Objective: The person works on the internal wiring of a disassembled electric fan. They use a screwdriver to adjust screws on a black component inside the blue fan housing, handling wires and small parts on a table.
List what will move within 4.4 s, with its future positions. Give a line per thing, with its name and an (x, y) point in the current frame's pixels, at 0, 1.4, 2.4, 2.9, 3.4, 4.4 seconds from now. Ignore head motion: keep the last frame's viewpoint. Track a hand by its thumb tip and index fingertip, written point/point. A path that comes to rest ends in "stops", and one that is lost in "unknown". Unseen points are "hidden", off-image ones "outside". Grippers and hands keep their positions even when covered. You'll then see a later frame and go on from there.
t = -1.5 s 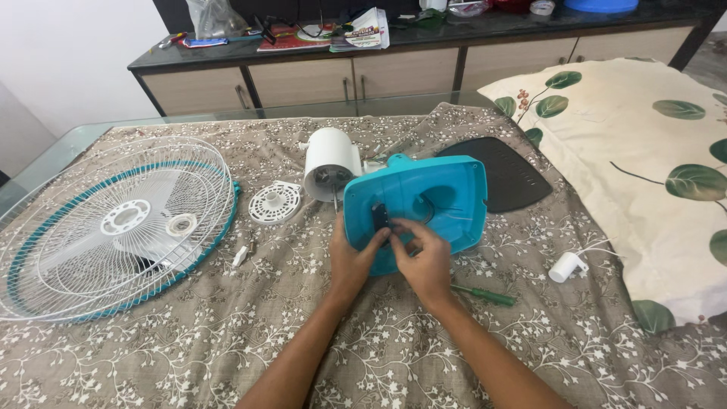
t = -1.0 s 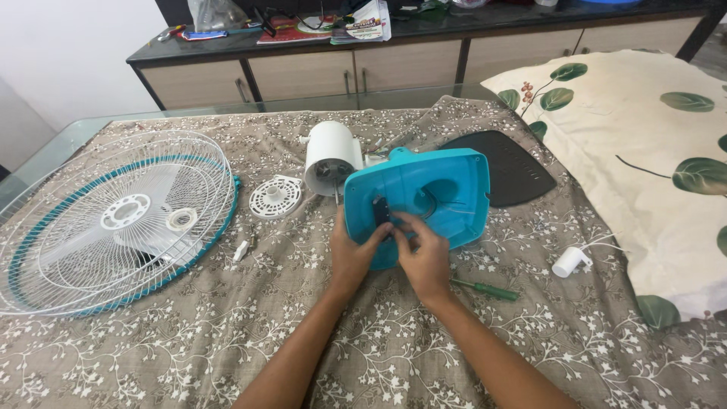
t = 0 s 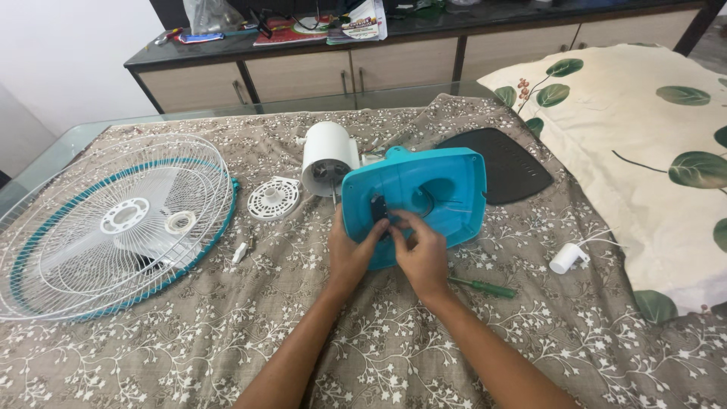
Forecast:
right hand: (392, 230)/(394, 213) (539, 215)/(534, 198) (570, 254)/(571, 239) (560, 248)/(562, 241) (521, 227)/(524, 217) (394, 249)/(389, 243)

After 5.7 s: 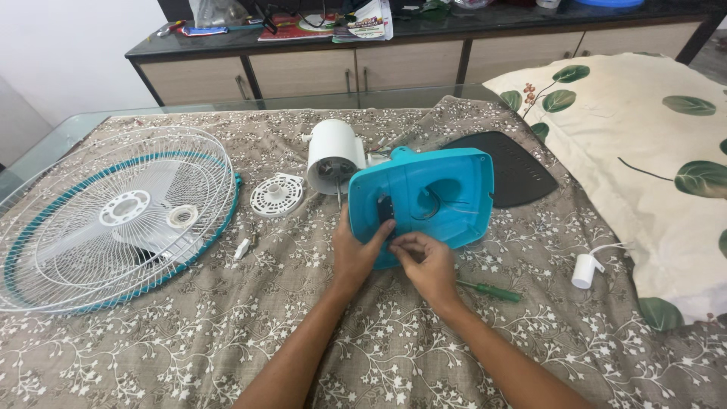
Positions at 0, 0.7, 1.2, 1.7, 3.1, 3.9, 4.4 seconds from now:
green-handled screwdriver: (487, 290) (487, 290) (487, 290) (479, 289) (417, 270) (413, 268) (407, 265)
right hand: (395, 247)/(394, 243) (393, 247)/(395, 244) (405, 236)/(407, 236) (486, 302)/(486, 288) (414, 272)/(413, 259) (410, 271)/(410, 262) (406, 268)/(409, 266)

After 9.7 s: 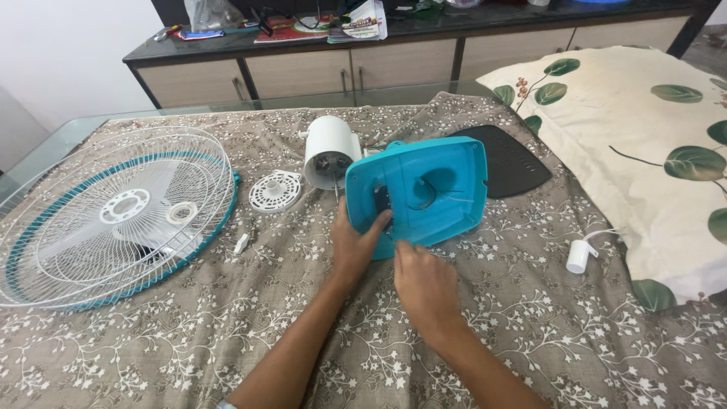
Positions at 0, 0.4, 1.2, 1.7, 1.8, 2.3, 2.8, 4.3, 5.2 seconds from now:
green-handled screwdriver: (396, 247) (397, 257) (402, 256) (396, 255) (397, 259) (404, 257) (397, 246) (408, 258) (403, 263)
right hand: (399, 255)/(402, 250) (400, 250)/(385, 254) (397, 254)/(403, 258) (397, 247)/(390, 252) (397, 248)/(390, 252) (395, 251)/(403, 248) (398, 250)/(406, 252) (399, 254)/(405, 248) (402, 247)/(393, 254)

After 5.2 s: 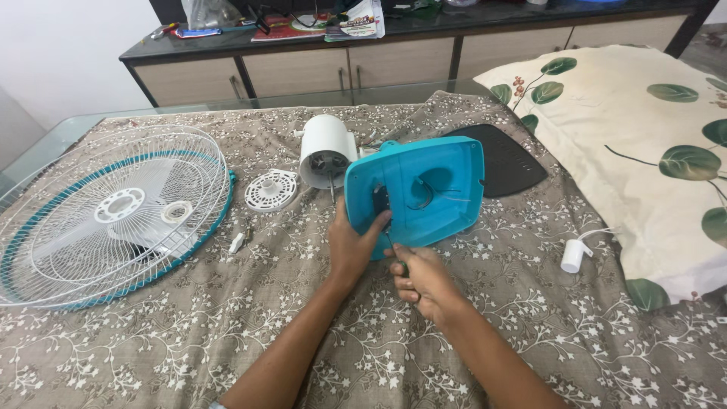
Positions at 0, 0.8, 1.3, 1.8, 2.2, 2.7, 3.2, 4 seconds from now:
green-handled screwdriver: (400, 262) (402, 256) (404, 253) (397, 247) (397, 246) (402, 252) (402, 251) (397, 244)
right hand: (398, 247)/(389, 254) (396, 261)/(399, 254) (399, 251)/(402, 244) (397, 248)/(401, 257) (396, 249)/(404, 247) (396, 254)/(406, 246) (398, 254)/(404, 239) (400, 255)/(400, 242)

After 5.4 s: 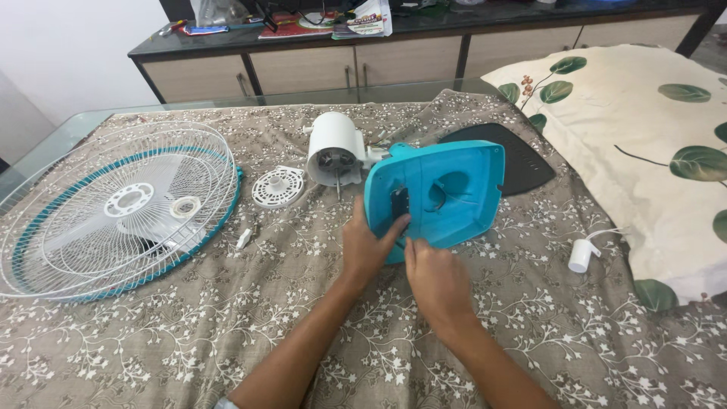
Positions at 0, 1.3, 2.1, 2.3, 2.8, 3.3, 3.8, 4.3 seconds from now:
green-handled screwdriver: (408, 241) (407, 242) (420, 243) (421, 242) (424, 242) (427, 243) (532, 208) (593, 231)
left hand: (408, 219)/(376, 201) (396, 210)/(370, 193) (403, 217)/(380, 199) (405, 218)/(381, 200) (407, 216)/(384, 202) (406, 216)/(385, 199) (399, 213)/(379, 192) (389, 205)/(373, 193)
right hand: (404, 241)/(415, 258) (404, 249)/(415, 250) (436, 267)/(433, 254) (441, 267)/(437, 255) (421, 240)/(430, 254) (424, 241)/(429, 253) (530, 221)/(526, 209) (574, 240)/(586, 236)

